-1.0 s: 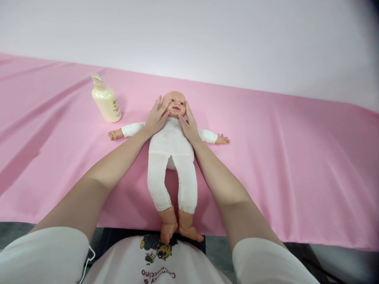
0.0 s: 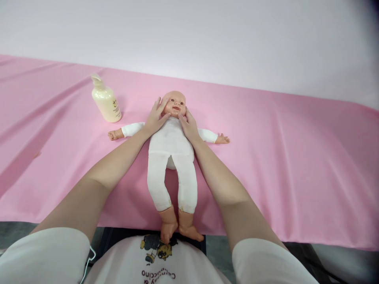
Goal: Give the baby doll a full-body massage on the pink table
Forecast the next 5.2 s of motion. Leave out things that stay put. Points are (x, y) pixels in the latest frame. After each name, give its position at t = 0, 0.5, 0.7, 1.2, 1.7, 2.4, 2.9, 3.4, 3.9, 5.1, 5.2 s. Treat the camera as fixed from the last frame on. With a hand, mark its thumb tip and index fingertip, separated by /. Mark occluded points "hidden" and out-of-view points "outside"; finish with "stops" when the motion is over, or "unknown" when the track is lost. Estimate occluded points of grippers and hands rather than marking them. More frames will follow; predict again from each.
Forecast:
left hand: (171, 114)/(167, 99) (168, 112)/(163, 97) (165, 108)/(163, 98) (171, 115)/(164, 96) (170, 113)/(167, 98) (171, 116)/(163, 98) (168, 114)/(173, 102) (170, 114)/(161, 96) (169, 111)/(162, 100) (169, 114)/(162, 98) (169, 114)/(161, 98)

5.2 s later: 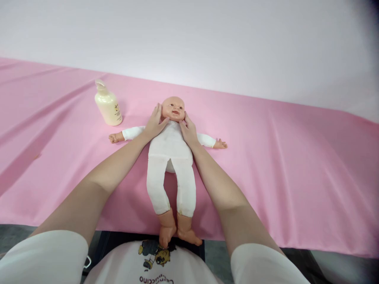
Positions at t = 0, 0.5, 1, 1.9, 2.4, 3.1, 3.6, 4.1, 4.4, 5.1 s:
left hand: (169, 119)/(161, 103) (169, 119)/(168, 104) (169, 118)/(171, 105) (165, 116)/(167, 104) (169, 118)/(173, 107) (169, 116)/(165, 104) (172, 119)/(170, 106) (169, 115)/(168, 105) (169, 116)/(167, 103) (88, 73)/(106, 76)

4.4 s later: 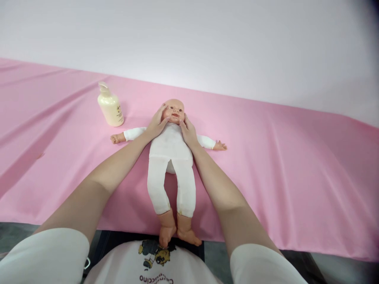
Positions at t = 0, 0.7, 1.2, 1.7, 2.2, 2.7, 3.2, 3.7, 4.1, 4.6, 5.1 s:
left hand: (170, 118)/(168, 105) (92, 75)/(110, 79) (106, 76)/(106, 90) (107, 77)/(107, 88) (169, 106)/(177, 95) (182, 129)/(185, 121) (174, 130)/(178, 123) (179, 139)/(180, 130) (173, 138)/(173, 126) (164, 141)/(159, 128) (158, 136)/(159, 128)
right hand: (180, 118)/(182, 111) (179, 118)/(181, 112) (180, 118)/(181, 112) (180, 118)/(180, 111) (167, 129)/(167, 107) (161, 133)/(158, 117) (172, 139)/(172, 126) (172, 154)/(173, 140) (169, 170)/(169, 153) (168, 154)/(181, 142) (164, 139)/(177, 126)

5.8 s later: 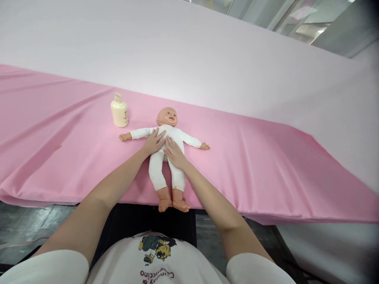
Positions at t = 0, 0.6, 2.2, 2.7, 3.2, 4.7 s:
left hand: (164, 139)/(165, 131) (158, 134)/(155, 129) (155, 136)/(143, 131) unknown
right hand: (163, 148)/(164, 137) (171, 133)/(181, 130) (190, 134)/(203, 133) (200, 133)/(210, 129) (200, 130)/(208, 124) (194, 132)/(211, 124)

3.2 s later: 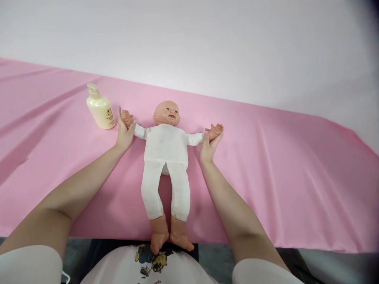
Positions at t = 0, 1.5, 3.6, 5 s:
left hand: (138, 125)/(121, 106) (138, 126)/(121, 109) (145, 130)/(132, 110) (141, 129)/(125, 111)
right hand: (207, 133)/(218, 124) (198, 136)/(222, 125) (193, 138)/(209, 123) (195, 135)/(216, 125)

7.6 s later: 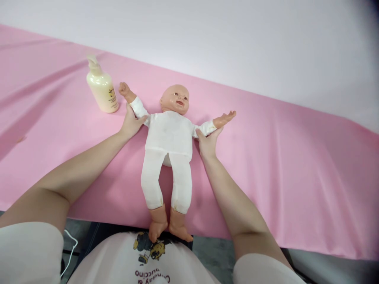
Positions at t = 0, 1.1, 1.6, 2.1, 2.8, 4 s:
left hand: (148, 116)/(136, 98) (148, 124)/(156, 108) (146, 113)/(136, 101) (149, 117)/(138, 96) (147, 124)/(159, 112) (148, 113)/(141, 93)
right hand: (198, 128)/(227, 114) (194, 133)/(195, 118) unknown

